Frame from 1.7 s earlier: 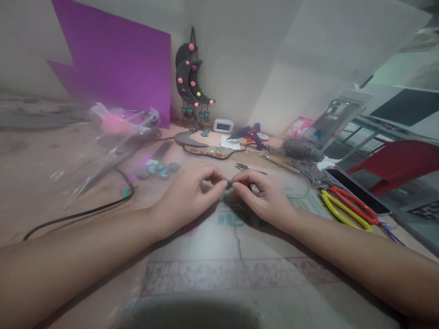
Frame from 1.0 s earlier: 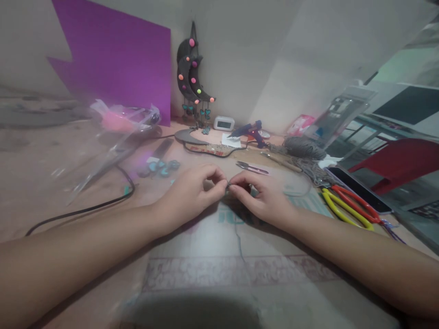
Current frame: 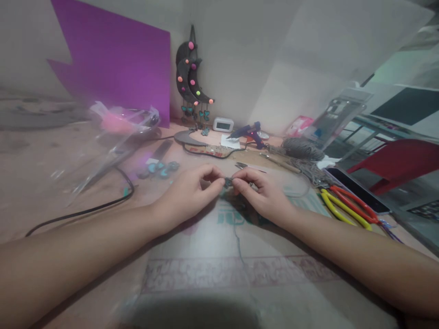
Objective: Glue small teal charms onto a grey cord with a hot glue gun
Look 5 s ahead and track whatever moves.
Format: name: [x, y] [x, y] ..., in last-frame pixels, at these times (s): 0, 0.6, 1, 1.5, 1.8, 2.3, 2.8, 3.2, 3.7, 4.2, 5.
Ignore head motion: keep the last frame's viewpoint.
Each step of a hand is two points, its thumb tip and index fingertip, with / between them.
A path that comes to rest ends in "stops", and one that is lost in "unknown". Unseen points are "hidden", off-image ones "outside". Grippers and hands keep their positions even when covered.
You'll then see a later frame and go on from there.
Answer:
teal charm on grey cord: [228, 183] [227, 180] [227, 178] [226, 178] [227, 178] [227, 179] [227, 180] [225, 175] [220, 173] stops
blue hot glue gun: [248, 132] [248, 132] [248, 132] [248, 132] [248, 132] [248, 132] [255, 122] [275, 146] [268, 179] [263, 179] [264, 179]
left hand: [222, 181]/[223, 185] [221, 178]/[220, 185] [221, 177]/[220, 184] [220, 176]/[218, 184] [222, 176]/[220, 183] [222, 177]/[220, 184] [222, 178]/[219, 185] [220, 173]/[216, 183] stops
right hand: [233, 181]/[232, 187] [236, 177]/[235, 182] [240, 175]/[237, 182] [274, 135]/[271, 143] [271, 149]/[270, 139] [249, 144]/[254, 139] [248, 131]/[249, 131] [258, 156]/[257, 161] [254, 188]/[254, 188] [250, 187]/[254, 186] [249, 188]/[251, 184]

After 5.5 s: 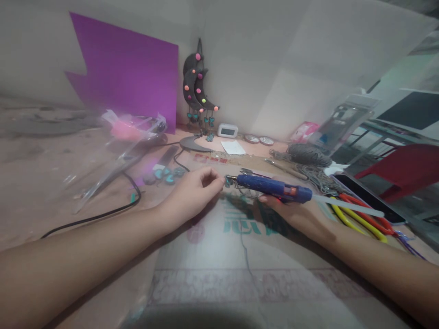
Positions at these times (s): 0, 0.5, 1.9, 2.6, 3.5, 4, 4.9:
teal charm on grey cord: [228, 181] [228, 181] [229, 180] [233, 183] [238, 188] stops
blue hot glue gun: [272, 187] [272, 188] [249, 132] [253, 138] stops
left hand: [225, 179]/[219, 189] [225, 178]/[219, 188] [225, 178]/[220, 188] [227, 182]/[226, 189] [233, 188]/[231, 193] [230, 191]/[228, 194] [233, 192]/[232, 194]
right hand: [257, 195]/[257, 193] [258, 195]/[261, 196] [248, 141]/[250, 141] [261, 150]/[257, 147] [239, 184]/[241, 189] [237, 188]/[237, 188] [238, 187]/[239, 191]

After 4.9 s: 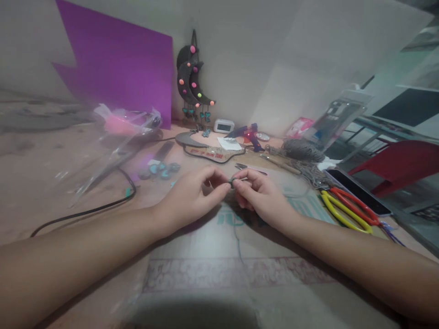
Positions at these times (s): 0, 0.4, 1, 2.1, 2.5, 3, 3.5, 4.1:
left hand: [227, 186]/[226, 188] [225, 183]/[223, 190] [228, 186]/[226, 188] [226, 183]/[223, 192] [227, 181]/[223, 193] [226, 186]/[224, 191] [228, 188]/[225, 191] [219, 178]/[226, 180]

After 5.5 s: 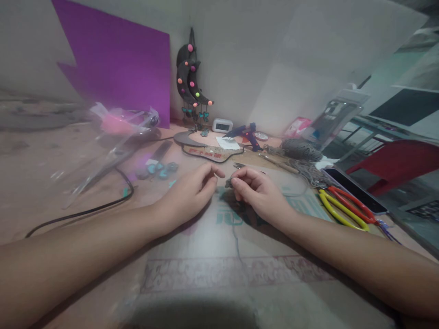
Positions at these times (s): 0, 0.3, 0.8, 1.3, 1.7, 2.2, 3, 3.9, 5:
left hand: [214, 178]/[221, 178] [213, 176]/[221, 175] [220, 175]/[222, 184] [225, 182]/[221, 188] [222, 180]/[219, 187] [215, 167]/[221, 174] [221, 173]/[226, 176] [213, 161]/[210, 167] [223, 179]/[219, 187]

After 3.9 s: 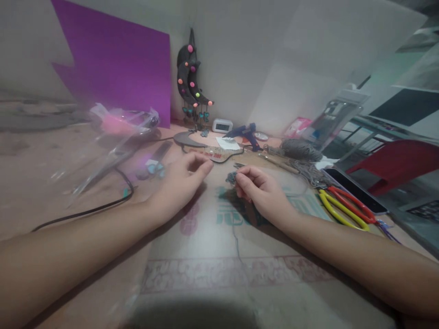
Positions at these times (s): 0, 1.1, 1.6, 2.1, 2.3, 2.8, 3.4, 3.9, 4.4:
teal charm on grey cord: [232, 178] [227, 185] stops
left hand: [212, 161]/[210, 167] [223, 179]/[219, 187] [219, 170]/[222, 179] [226, 182]/[223, 184] [227, 182]/[223, 187] [224, 181]/[220, 189] [225, 183]/[223, 187] stops
right hand: [235, 174]/[236, 182] [229, 181]/[230, 188] [230, 180]/[232, 185] [231, 180]/[232, 186] [229, 182]/[230, 189] [228, 184]/[228, 190] [232, 178]/[232, 185] [232, 182]/[229, 182] [230, 183]/[229, 184]

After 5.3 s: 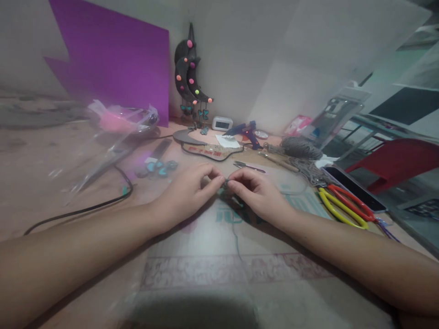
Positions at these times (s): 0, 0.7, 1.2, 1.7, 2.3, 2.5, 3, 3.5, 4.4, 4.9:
left hand: [223, 178]/[219, 185] [224, 179]/[220, 187] [225, 179]/[221, 186] [225, 178]/[222, 186] [223, 175]/[220, 186] [225, 179]/[221, 185] [224, 179]/[221, 186] [223, 179]/[221, 185] [221, 181]/[221, 184] [214, 175]/[221, 177]

